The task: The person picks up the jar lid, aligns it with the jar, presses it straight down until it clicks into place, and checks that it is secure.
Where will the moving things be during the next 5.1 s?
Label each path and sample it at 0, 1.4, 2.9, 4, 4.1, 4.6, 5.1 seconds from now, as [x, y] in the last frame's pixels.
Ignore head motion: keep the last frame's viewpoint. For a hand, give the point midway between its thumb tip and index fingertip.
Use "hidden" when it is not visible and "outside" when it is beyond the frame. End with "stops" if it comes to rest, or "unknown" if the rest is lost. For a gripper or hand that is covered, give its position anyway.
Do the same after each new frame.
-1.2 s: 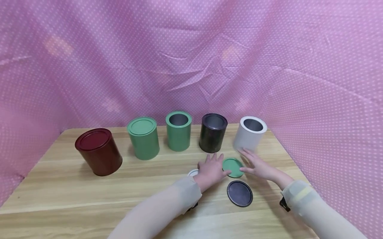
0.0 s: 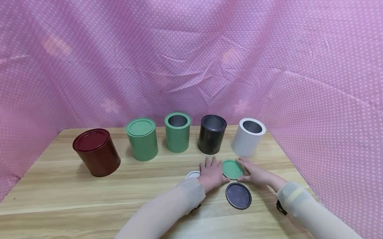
green jar lid: [232, 169] [232, 170] [231, 164] [212, 156] [209, 155] [196, 147] [182, 130]
left hand: [222, 170] [222, 170] [222, 164] [203, 154] [200, 153] [187, 145] [174, 130]
right hand: [234, 169] [234, 169] [233, 164] [214, 157] [211, 155] [198, 147] [187, 132]

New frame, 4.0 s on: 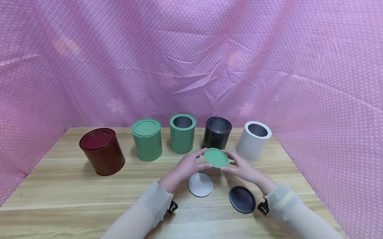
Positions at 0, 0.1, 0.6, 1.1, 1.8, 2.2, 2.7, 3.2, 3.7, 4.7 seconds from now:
green jar lid: [216, 158] [214, 157] [201, 148] [188, 132] [184, 120] [186, 117] [184, 117] [183, 118] [183, 121] [183, 122]
left hand: [207, 155] [204, 154] [191, 146] [180, 130] [175, 119] [177, 117] [175, 117] [175, 119] [175, 121] [176, 124]
right hand: [218, 158] [216, 157] [203, 148] [191, 133] [188, 121] [188, 118] [186, 117] [185, 119] [185, 122] [185, 122]

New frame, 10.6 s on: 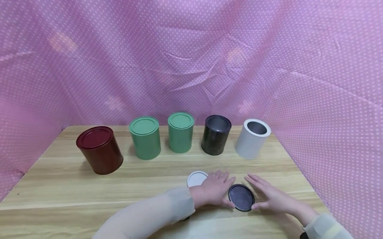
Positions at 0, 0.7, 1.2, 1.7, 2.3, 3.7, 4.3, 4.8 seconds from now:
black jar lid: [242, 197] [242, 197] [242, 198] [244, 200] [246, 201] [240, 177] [235, 162] [229, 145]
left hand: [232, 192] [231, 197] [231, 197] [232, 200] [235, 203] [230, 173] [224, 159] [219, 144]
right hand: [244, 192] [246, 199] [244, 199] [245, 200] [249, 203] [243, 177] [238, 162] [233, 146]

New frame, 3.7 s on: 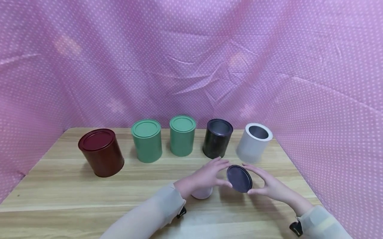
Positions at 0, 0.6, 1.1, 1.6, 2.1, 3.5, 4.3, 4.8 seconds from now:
black jar lid: [239, 179] [234, 163] [229, 147] [227, 135] [225, 125] [219, 126] stops
left hand: [229, 174] [223, 160] [219, 144] [217, 132] [214, 123] [210, 124] stops
right hand: [242, 178] [237, 163] [232, 147] [230, 135] [228, 125] [223, 126] stops

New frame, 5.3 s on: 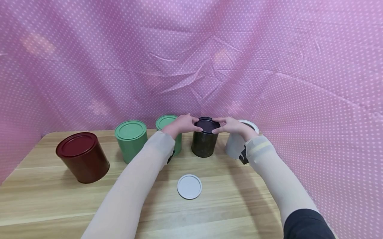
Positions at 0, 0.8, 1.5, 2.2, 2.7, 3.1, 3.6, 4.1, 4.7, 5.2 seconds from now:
left hand: [198, 124] [197, 124] [200, 120] [197, 126] [191, 141] unknown
right hand: [210, 125] [208, 124] [209, 120] [207, 125] [206, 139] [200, 157] [194, 176] [192, 182] [192, 185] [192, 186]

